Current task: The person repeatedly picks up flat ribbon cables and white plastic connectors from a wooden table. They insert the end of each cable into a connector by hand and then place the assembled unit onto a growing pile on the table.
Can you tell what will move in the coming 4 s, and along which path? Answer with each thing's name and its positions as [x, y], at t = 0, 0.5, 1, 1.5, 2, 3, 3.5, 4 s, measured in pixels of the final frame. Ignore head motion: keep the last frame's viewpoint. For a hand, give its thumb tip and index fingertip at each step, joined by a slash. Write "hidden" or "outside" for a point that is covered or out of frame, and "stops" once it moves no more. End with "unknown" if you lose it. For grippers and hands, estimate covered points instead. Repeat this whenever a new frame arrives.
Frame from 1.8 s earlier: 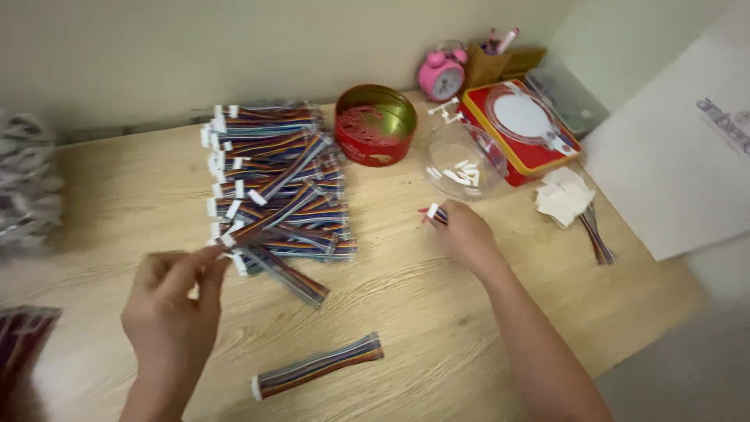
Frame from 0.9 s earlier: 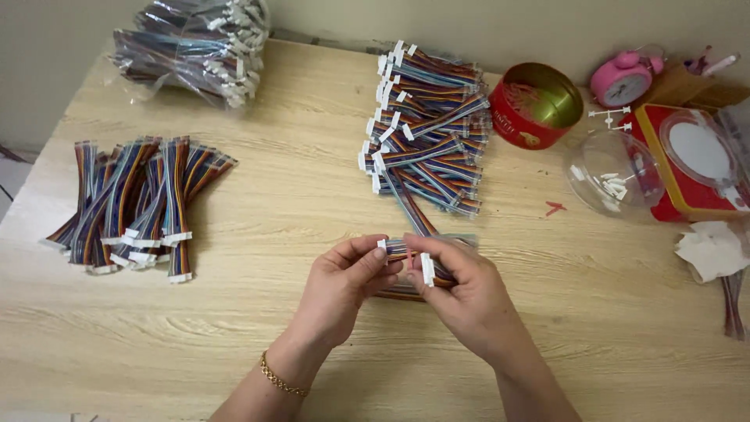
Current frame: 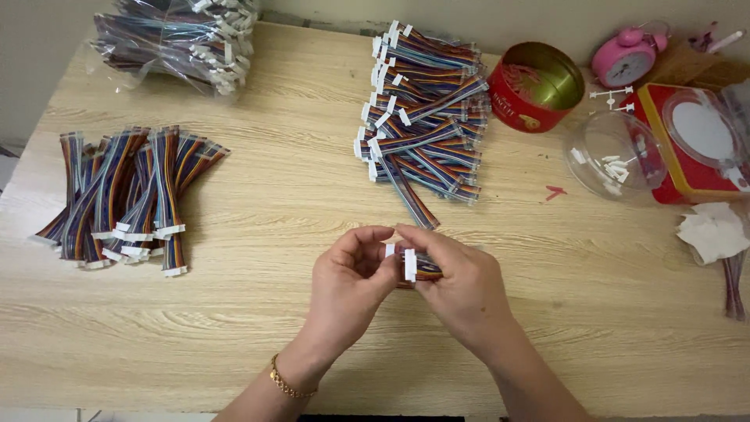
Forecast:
rainbow ribbon cable with wide white connector: [430, 268] [524, 283] [565, 276] [453, 302] [438, 277] stops
rainbow ribbon cable with white connector: [404, 250] [436, 246] [457, 257] [467, 242] [472, 248] [487, 254] [482, 248] [481, 251]
left hand: [395, 259]/[392, 236] [378, 248]/[380, 234] [391, 237]/[393, 229] [398, 249]/[392, 228] [398, 260]/[394, 235] [395, 261]/[396, 240] [398, 261]/[398, 238] [401, 266]/[397, 237]
right hand: [403, 278]/[398, 235] [496, 244]/[491, 231] [525, 262]/[523, 259] [449, 296]/[435, 248] [425, 288]/[411, 241] [429, 297]/[412, 248] [430, 289]/[408, 253] [430, 289]/[407, 251]

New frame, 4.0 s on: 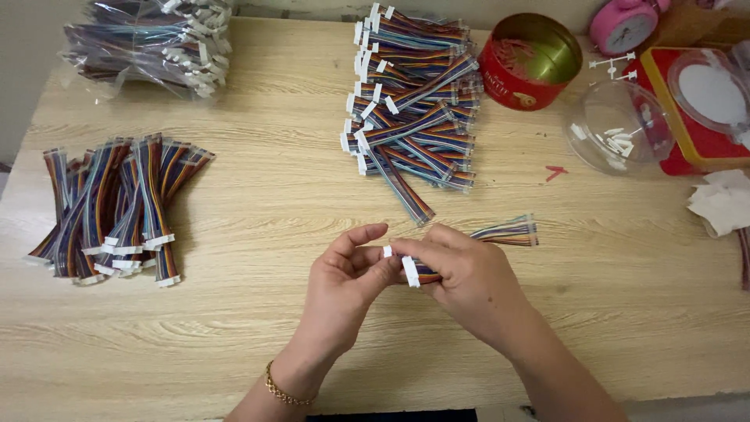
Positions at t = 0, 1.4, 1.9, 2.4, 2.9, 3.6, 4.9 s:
rainbow ribbon cable with wide white connector: [428, 273] [427, 267] [424, 271] [418, 267] [415, 264] [422, 261] [418, 258]
rainbow ribbon cable with white connector: [471, 238] [477, 254] [478, 260] [472, 261] [461, 261] stops
left hand: [389, 259]/[385, 230] [395, 277]/[400, 260] [403, 285]/[406, 275] [392, 273]/[401, 261] [393, 270]/[402, 262] [391, 258]/[400, 252] [388, 255]/[399, 247]
right hand: [421, 281]/[393, 244] [408, 277]/[426, 271] [416, 286]/[431, 278] [411, 276]/[426, 275] [407, 272]/[419, 274] [416, 267]/[433, 272] [412, 265]/[423, 264]

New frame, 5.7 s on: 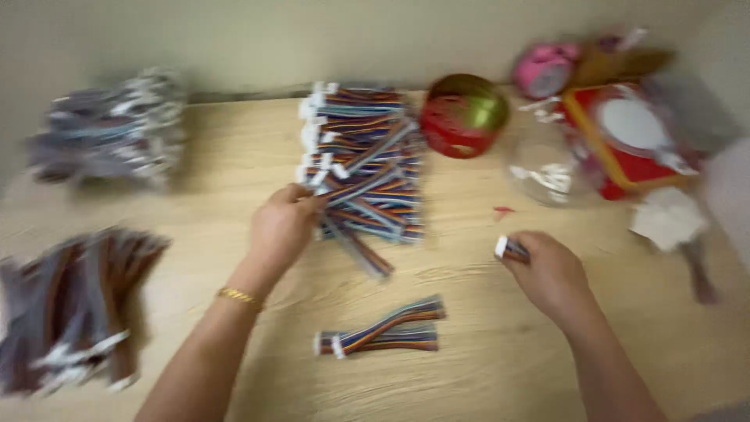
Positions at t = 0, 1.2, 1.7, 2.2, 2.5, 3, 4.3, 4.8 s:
rainbow ribbon cable with wide white connector: [517, 251] [483, 259] [405, 348] [391, 339] [378, 330] [368, 340] [382, 350] [387, 348]
rainbow ribbon cable with white connector: [361, 188] [352, 284] [348, 292] [355, 296] [347, 317] [371, 312] [417, 316] [422, 316]
small red plastic strip: [503, 212] hidden hidden [343, 337] [335, 326] hidden hidden [349, 338]
left hand: [319, 210]/[321, 202] [313, 307]/[323, 294] [310, 305]/[318, 292] [318, 310]/[327, 293] [323, 311]/[325, 290] [339, 321]/[332, 293] [353, 324]/[346, 295] [348, 326]/[347, 294]
right hand: [498, 260]/[508, 250] [460, 246]/[459, 237] [380, 341]/[367, 326] [358, 342]/[349, 324] [349, 344]/[335, 299] [376, 345]/[337, 304] [387, 359]/[355, 309] [389, 358]/[355, 315]

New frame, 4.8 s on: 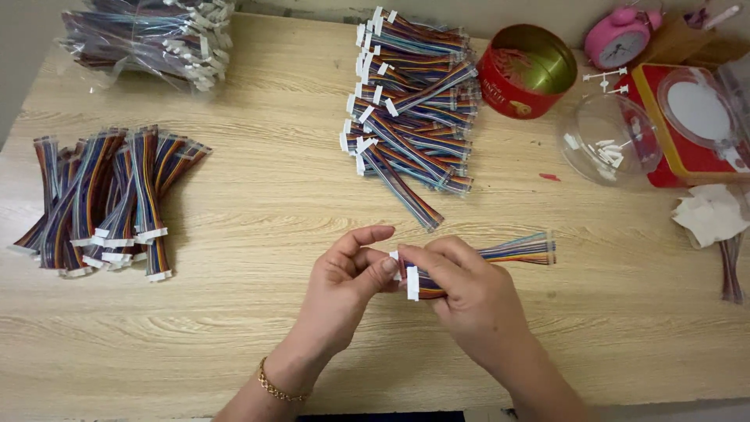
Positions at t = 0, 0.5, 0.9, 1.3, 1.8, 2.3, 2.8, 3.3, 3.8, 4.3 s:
rainbow ribbon cable with wide white connector: [430, 285] [430, 287] [432, 290] [439, 281] [458, 275] [422, 266] [417, 280] stops
rainbow ribbon cable with white connector: [480, 254] [479, 257] [477, 258] [475, 250] [451, 252] [475, 263] [470, 265] [465, 266] stops
small red plastic strip: [402, 267] [403, 273] [402, 274] hidden hidden hidden [403, 284] stops
left hand: [391, 260]/[390, 231] [391, 263]/[394, 239] [392, 262]/[394, 236] [401, 267]/[398, 233] [392, 259]/[387, 235] [397, 273]/[400, 256] [397, 284]/[404, 273] [399, 281]/[406, 265] [399, 281]/[403, 274] [393, 277]/[401, 271]
right hand: [428, 295]/[403, 249] [437, 299]/[405, 254] [441, 300]/[402, 253] [444, 294]/[405, 252] [435, 293]/[440, 250] [415, 273]/[435, 274] [415, 286]/[426, 285] [414, 283]/[427, 284] [416, 285]/[433, 285] [414, 281]/[437, 283]

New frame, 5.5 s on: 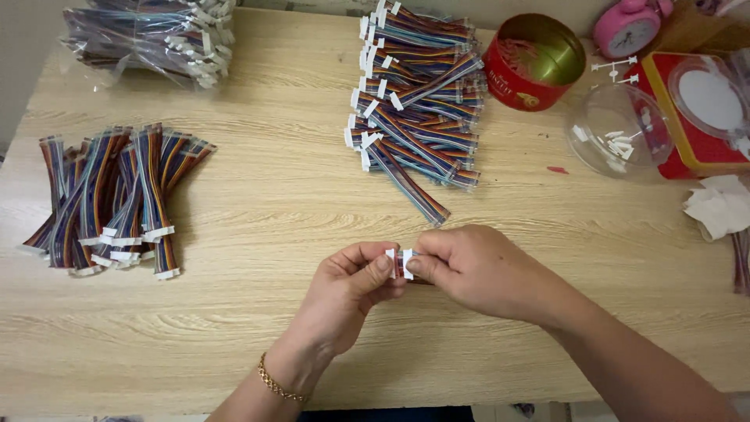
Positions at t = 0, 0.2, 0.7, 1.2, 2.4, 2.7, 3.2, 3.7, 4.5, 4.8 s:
rainbow ribbon cable with wide white connector: [416, 260] [414, 263] [410, 264] [446, 247] [559, 172] [560, 164] [584, 166] [469, 269] [431, 277] [431, 280]
rainbow ribbon cable with white connector: [455, 258] [458, 258] [455, 257] [422, 254] [428, 231] stops
rainbow ribbon cable with white connector: [408, 183] [408, 183] [408, 183] [408, 183] [425, 168] [407, 198] [392, 211] [441, 227] [453, 244] [455, 244]
small red plastic strip: [557, 170] [557, 170] [557, 170] [557, 170] hidden hidden [565, 162] [435, 258] hidden hidden
left hand: [387, 259]/[398, 253] [386, 257]/[395, 252] [389, 266]/[395, 259] [379, 257]/[389, 249] [362, 164]/[362, 158] [335, 207]/[341, 196] [341, 236]/[344, 213] [379, 236]/[380, 211] [397, 258]/[390, 226] [394, 258]/[391, 226]
right hand: [412, 267]/[428, 273] [410, 270]/[427, 275] [404, 273]/[427, 276] [444, 250]/[445, 251] [550, 176]/[555, 167] [551, 170]/[560, 164] [557, 169]/[558, 167] [439, 278]/[428, 238] [424, 282]/[401, 243] [420, 288]/[408, 246]

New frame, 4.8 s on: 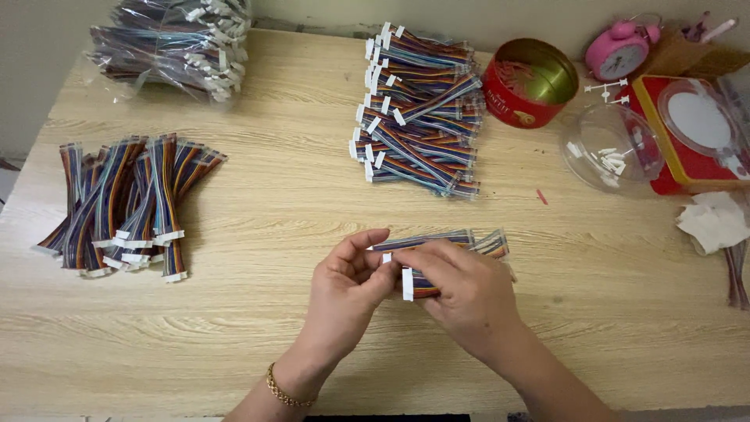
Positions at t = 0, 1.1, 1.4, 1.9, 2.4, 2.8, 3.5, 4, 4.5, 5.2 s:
rainbow ribbon cable with wide white connector: [424, 285] [429, 289] [419, 283] [431, 263] [414, 260] [419, 263] [427, 271] [418, 275] stops
rainbow ribbon cable with white connector: [448, 251] [453, 254] [449, 255] [452, 251] [470, 263] [468, 267] [473, 267] [472, 271] stops
left hand: [390, 265]/[387, 235] [396, 266]/[388, 241] [393, 262]/[389, 246] [383, 259]/[386, 245] [395, 272]/[398, 257] [392, 272]/[395, 254] [388, 268]/[393, 256] [397, 284]/[400, 272] [386, 272]/[393, 259] [392, 275]/[398, 263]
right hand: [414, 293]/[402, 252] [419, 290]/[403, 254] [412, 288]/[400, 251] [418, 273]/[428, 263] [412, 268]/[426, 271] [415, 267]/[427, 272] [419, 278]/[429, 274] [415, 286]/[436, 288] [412, 278]/[427, 281] [413, 277]/[431, 281]

